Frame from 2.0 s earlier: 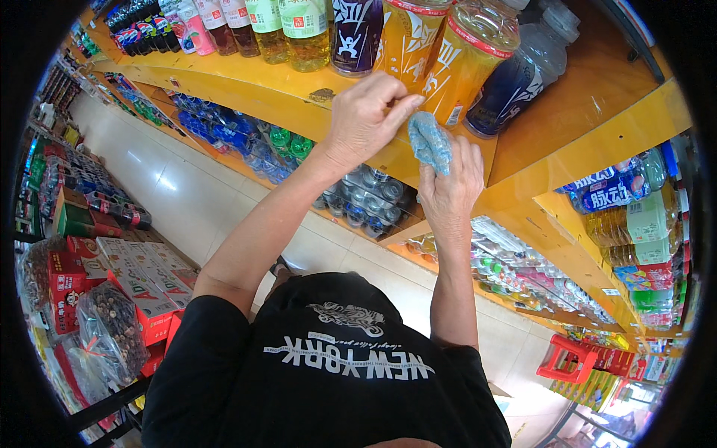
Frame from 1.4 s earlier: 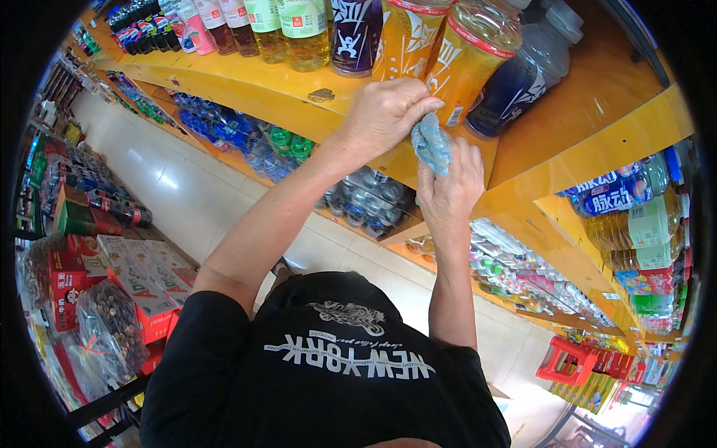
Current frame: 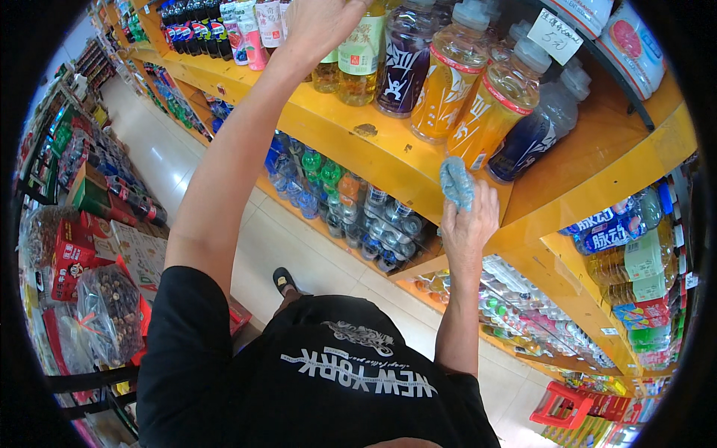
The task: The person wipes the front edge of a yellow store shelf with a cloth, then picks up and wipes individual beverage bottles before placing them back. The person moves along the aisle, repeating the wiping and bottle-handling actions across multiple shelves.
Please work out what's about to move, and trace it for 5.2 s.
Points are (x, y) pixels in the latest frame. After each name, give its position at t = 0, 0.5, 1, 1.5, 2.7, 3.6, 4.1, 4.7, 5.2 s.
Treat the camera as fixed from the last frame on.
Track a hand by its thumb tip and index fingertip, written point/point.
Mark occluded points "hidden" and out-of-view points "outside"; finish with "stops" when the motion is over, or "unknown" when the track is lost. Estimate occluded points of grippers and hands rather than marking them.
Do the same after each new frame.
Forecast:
blue cleaning cloth: (456, 181) (457, 181) (457, 181) (456, 181) (278, 222) (232, 178) (235, 162) (260, 218) (271, 152)
green tea bottle with white cap: (361, 50) (355, 54) (355, 60) (316, 80) (225, 148) (198, 145) (203, 163) (211, 138) (218, 121)
left hand: outside outside (364, 4)/(351, 0) (280, 15)/(288, 10) (167, 98)/(196, 82) (176, 91)/(190, 87) (177, 136)/(195, 119) (157, 99)/(184, 75) (180, 79)/(202, 69)
right hand: (452, 199)/(463, 175) (452, 199)/(463, 175) (453, 199)/(463, 175) (455, 195)/(462, 170) (288, 174)/(273, 166) (202, 196)/(240, 155) (192, 190)/(226, 138) (274, 157)/(255, 152) (255, 148)/(276, 129)

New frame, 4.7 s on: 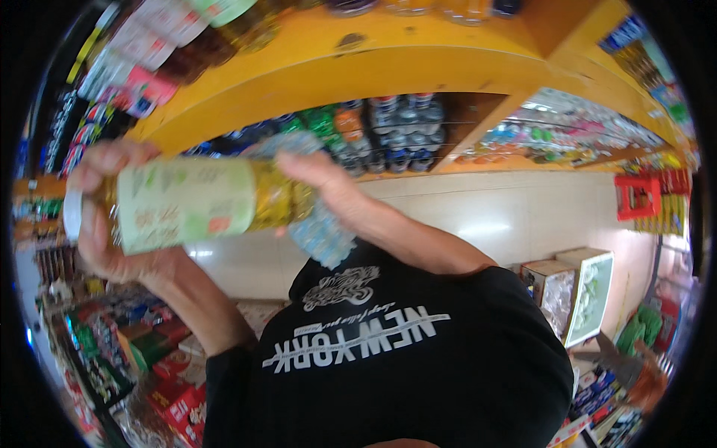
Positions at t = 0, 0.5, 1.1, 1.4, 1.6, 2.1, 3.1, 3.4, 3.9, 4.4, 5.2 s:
blue cleaning cloth: (319, 224) (265, 151) (303, 230) (312, 217) (313, 220) (313, 165) (245, 125) (267, 145) (308, 129) (425, 52) (418, 68)
green tea bottle with white cap: (190, 203) (163, 186) (169, 188) (204, 148) (218, 138) (212, 150) (196, 147) (181, 136) (169, 91) (230, 6) outside
left hand: (93, 239)/(94, 180) (103, 189)/(114, 157) (94, 224)/(104, 151) (109, 151)/(152, 80) (158, 148)/(201, 85) (211, 152)/(237, 115) (206, 163)/(218, 106) (167, 155)/(198, 95) (144, 93)/(173, 48) outside (325, 17)/outside
right hand: (278, 151)/(246, 168) (245, 163)/(246, 127) (273, 143)/(243, 164) (305, 132)/(270, 146) (314, 128)/(277, 145) (293, 136)/(290, 147) (218, 185)/(229, 86) (233, 206)/(244, 111) (271, 167)/(278, 113) (424, 65)/(419, 30) (423, 85)/(412, 37)

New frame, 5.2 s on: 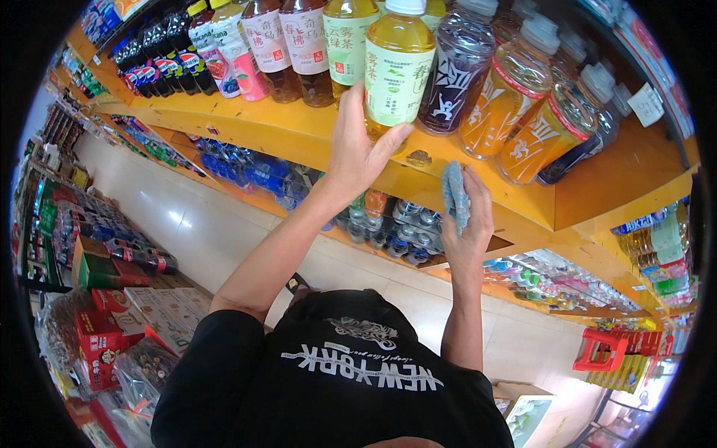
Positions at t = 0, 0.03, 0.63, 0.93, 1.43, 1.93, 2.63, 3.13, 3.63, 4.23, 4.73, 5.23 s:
blue cleaning cloth: (455, 196) (456, 197) (458, 198) (457, 198) (459, 198) (461, 197) (472, 196) (477, 193) (479, 191) (480, 190) (478, 190) hidden
green tea bottle with white cap: (397, 76) (397, 77) (398, 64) (397, 61) stops
left hand: (413, 127)/(376, 77) (409, 130)/(374, 82) (398, 122)/(367, 93) (395, 114)/(366, 100) (391, 112)/(371, 99) (392, 113)/(370, 99) (393, 114)/(384, 115) stops
right hand: (452, 209)/(464, 171) (452, 210)/(465, 170) (454, 214)/(464, 171) (456, 214)/(464, 172) (456, 214)/(465, 171) (458, 216)/(466, 171) (466, 193)/(470, 169) (468, 188)/(473, 166) stops

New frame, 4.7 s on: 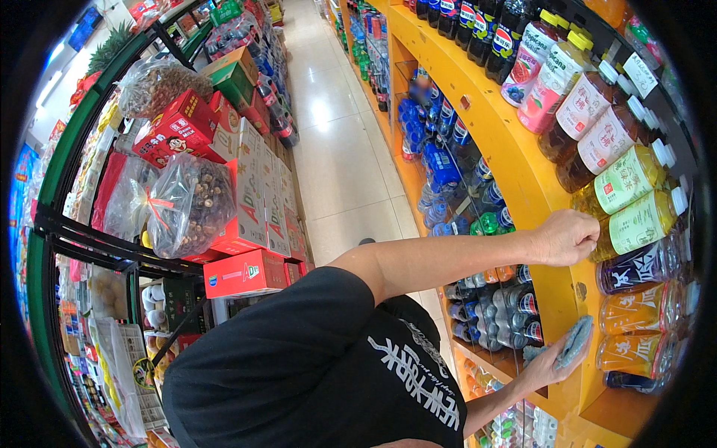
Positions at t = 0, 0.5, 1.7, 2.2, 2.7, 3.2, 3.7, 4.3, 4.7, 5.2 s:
blue cleaning cloth: (575, 343) hidden (557, 299) (534, 239) (526, 219) (547, 184) (630, 139) (563, 175) (624, 193) (585, 210)
left hand: (588, 246)/(586, 241) (587, 246)/(585, 240) (572, 240)/(570, 237) (541, 174)/(538, 172) (534, 162)/(531, 162) (536, 142)/(533, 141) (539, 149)/(525, 151) stops

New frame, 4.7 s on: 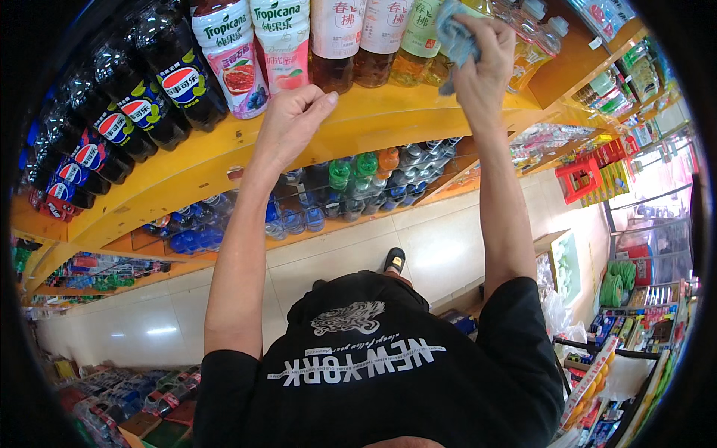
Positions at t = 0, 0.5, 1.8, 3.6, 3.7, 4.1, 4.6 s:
blue cleaning cloth: (456, 36) (421, 75) (462, 93) (476, 96) stops
left hand: (334, 97)/(321, 116) (333, 96)/(320, 118) (303, 95)/(298, 116) unknown
right hand: (462, 48)/(455, 18) (433, 84)/(423, 63) (473, 107)/(469, 84) unknown

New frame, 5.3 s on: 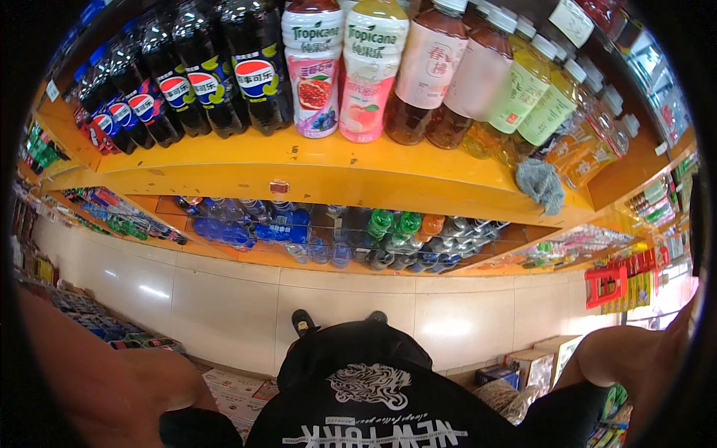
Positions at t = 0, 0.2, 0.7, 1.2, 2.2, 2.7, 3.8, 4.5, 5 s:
blue cleaning cloth: (540, 184) (540, 184) (525, 181) (583, 128) (566, 165) (610, 166) (510, 161) (474, 157) (475, 153)
left hand: (171, 400)/(136, 344) (220, 405)/(201, 351) (371, 167)/(370, 164) (375, 149)/(359, 162) (371, 139)/(357, 160) (371, 140)/(354, 162) (379, 143)/(360, 160) (386, 143)/(364, 164) (390, 146)/(369, 164)
right hand: (592, 269)/(609, 226) (595, 311)/(615, 264) (530, 188)/(540, 166) (587, 138)/(594, 124) (568, 172)/(577, 160) (607, 172)/(620, 165) (510, 172)/(520, 158) (479, 169)/(481, 152) (481, 163)/(486, 146)

